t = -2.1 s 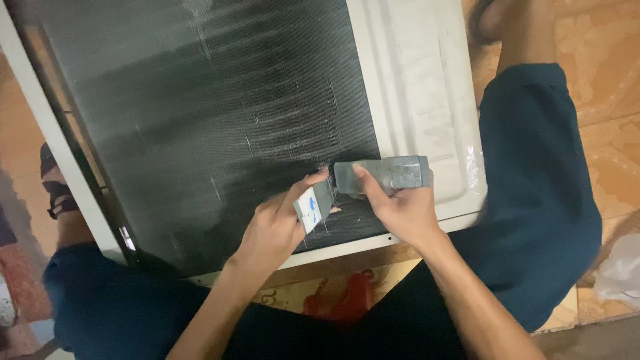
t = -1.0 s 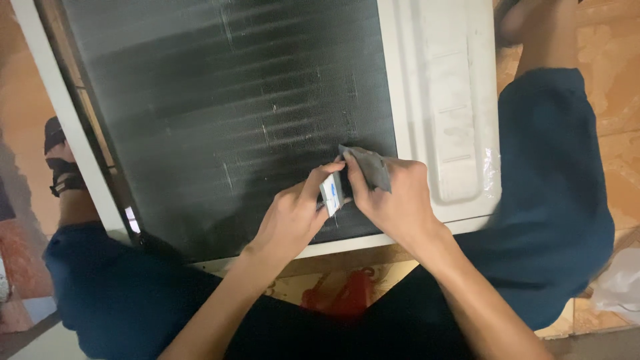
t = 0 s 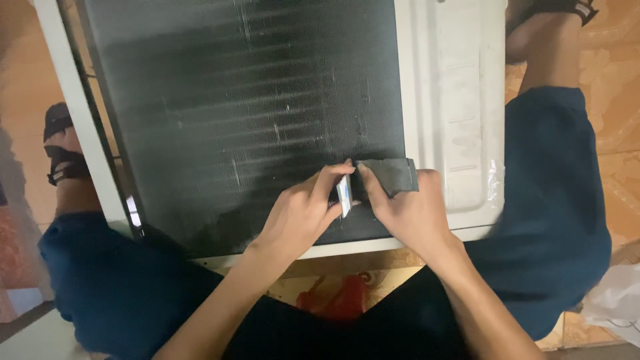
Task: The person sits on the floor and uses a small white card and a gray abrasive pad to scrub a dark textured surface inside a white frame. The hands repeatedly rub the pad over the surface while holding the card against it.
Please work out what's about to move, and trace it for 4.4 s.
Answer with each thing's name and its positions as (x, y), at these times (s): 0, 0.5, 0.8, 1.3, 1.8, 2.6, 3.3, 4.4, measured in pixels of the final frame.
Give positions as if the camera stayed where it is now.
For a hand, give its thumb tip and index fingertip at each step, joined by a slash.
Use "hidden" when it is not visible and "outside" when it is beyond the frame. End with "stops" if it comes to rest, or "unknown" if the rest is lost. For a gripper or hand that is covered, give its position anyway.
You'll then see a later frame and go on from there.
gray abrasive pad: (388, 175) (395, 173) (399, 170) (399, 172) (375, 179) (401, 197) (398, 200) (389, 204)
right hand: (366, 163)/(394, 207) (371, 169)/(370, 202) (375, 168)/(370, 199) (382, 164)/(377, 186) (362, 161)/(377, 206) (382, 183)/(372, 197) (380, 182)/(373, 197) (371, 180)/(367, 188)

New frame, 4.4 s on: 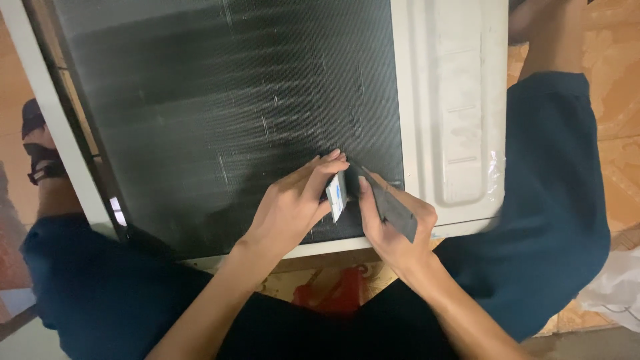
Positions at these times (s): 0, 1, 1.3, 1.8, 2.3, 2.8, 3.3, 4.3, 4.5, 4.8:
gray abrasive pad: (384, 202) (393, 177) (392, 175) (397, 179) (411, 170) (403, 167) (390, 165) (385, 170) (390, 171) (392, 172)
right hand: (365, 177)/(360, 185) (366, 175)/(367, 207) (368, 174)/(365, 206) (373, 176)/(371, 204) (383, 163)/(379, 170) (379, 157)/(372, 164) (365, 145)/(366, 173) (363, 161)/(376, 203) (364, 162)/(373, 204) (364, 164)/(363, 197)

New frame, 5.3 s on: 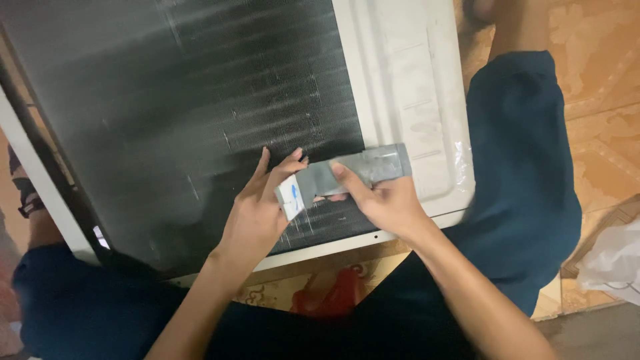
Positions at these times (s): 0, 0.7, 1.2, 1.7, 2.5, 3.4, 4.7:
gray strip with white and blue card end: (295, 194) (307, 202) (310, 201) (313, 202) (308, 201) (305, 186) (301, 188)
gray abrasive pad: (360, 169) (362, 175) (338, 178) (358, 182) (391, 162) (363, 162) (357, 159)
left hand: (300, 194)/(306, 163) (307, 198)/(309, 168) (314, 197)/(308, 168) (312, 202)/(309, 168) (312, 199)/(309, 171) (320, 194)/(306, 159) (322, 205)/(312, 158)
right hand: (334, 171)/(332, 195) (344, 163)/(333, 180) (324, 176)/(319, 165) (330, 176)/(338, 214) (369, 159)/(366, 155) (341, 150)/(333, 164) (333, 144)/(329, 152)

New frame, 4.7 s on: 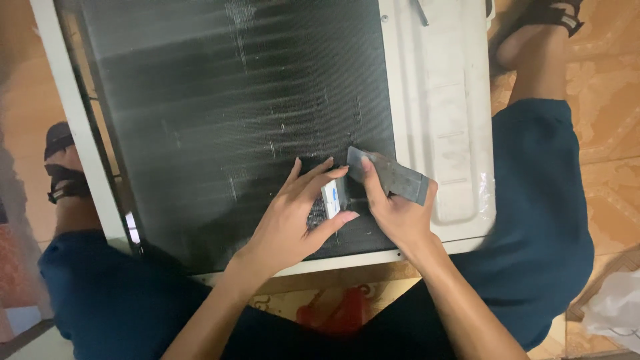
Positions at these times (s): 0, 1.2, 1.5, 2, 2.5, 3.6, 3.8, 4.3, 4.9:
gray abrasive pad: (388, 176) (381, 192) (390, 189) (390, 189) (386, 189) (389, 182) (392, 182) (389, 182) (402, 185)
left hand: (352, 215)/(346, 171) (353, 215)/(342, 174) (352, 214)/(341, 175) (354, 215)/(344, 178) (350, 215)/(341, 177) (352, 225)/(345, 182) (334, 206)/(349, 173) (337, 208)/(353, 184) (339, 212)/(353, 186)
right hand: (367, 159)/(362, 167) (363, 180)/(382, 223) (370, 180)/(380, 220) (371, 179)/(371, 213) (368, 174)/(388, 220) (371, 175)/(390, 213) (372, 174)/(394, 214) (370, 180)/(367, 190) (385, 181)/(379, 185)

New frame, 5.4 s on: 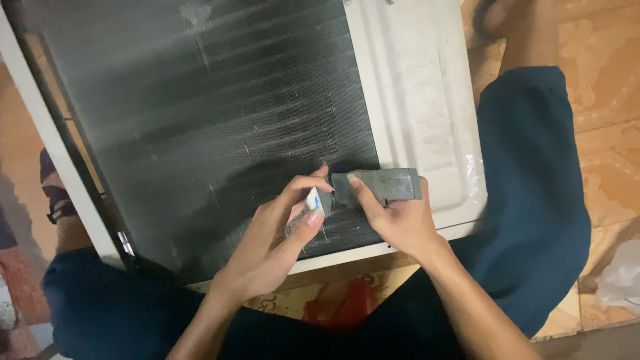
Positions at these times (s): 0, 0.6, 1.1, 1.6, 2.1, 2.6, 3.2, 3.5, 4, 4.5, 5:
gray strip with white and blue card end: (315, 204) (316, 209) (317, 209) (313, 207) (316, 211) (318, 212) (317, 212) (312, 217) (298, 205) (300, 205) (310, 210)
gray abrasive pad: (377, 186) (370, 192) (368, 194) (367, 195) (367, 195) (371, 190) (418, 167) (413, 169) (414, 169) (411, 170) (381, 183)
left hand: (318, 215)/(331, 195) (320, 222)/(333, 197) (318, 224)/(333, 194) (312, 216)/(330, 192) (317, 220)/(331, 191) (320, 227)/(333, 201) (318, 226)/(332, 195) (336, 237)/(327, 188) (316, 223)/(314, 178) (317, 218)/(313, 176) (330, 224)/(323, 182)
right hand: (356, 183)/(357, 190) (350, 189)/(350, 192) (346, 190)/(350, 199) (345, 191)/(347, 193) (344, 192)/(345, 196) (350, 190)/(345, 191) (394, 159)/(395, 161) (389, 162)/(390, 162) (390, 161)/(391, 167) (385, 162)/(389, 166) (357, 181)/(357, 173)

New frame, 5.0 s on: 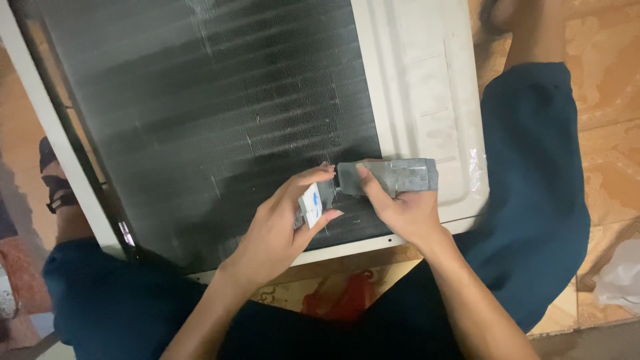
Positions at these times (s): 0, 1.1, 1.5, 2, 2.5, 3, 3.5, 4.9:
gray abrasive pad: (388, 176) (370, 184) (373, 187) (373, 192) (378, 183) stops
left hand: (336, 216)/(328, 174) (340, 224)/(333, 186) stops
right hand: (363, 174)/(363, 166) (348, 181)/(348, 181) (350, 182)/(350, 183) (352, 189)/(351, 185) (356, 178)/(359, 174) (353, 177)/(352, 167) (354, 181)/(353, 172) (360, 175)/(359, 172)

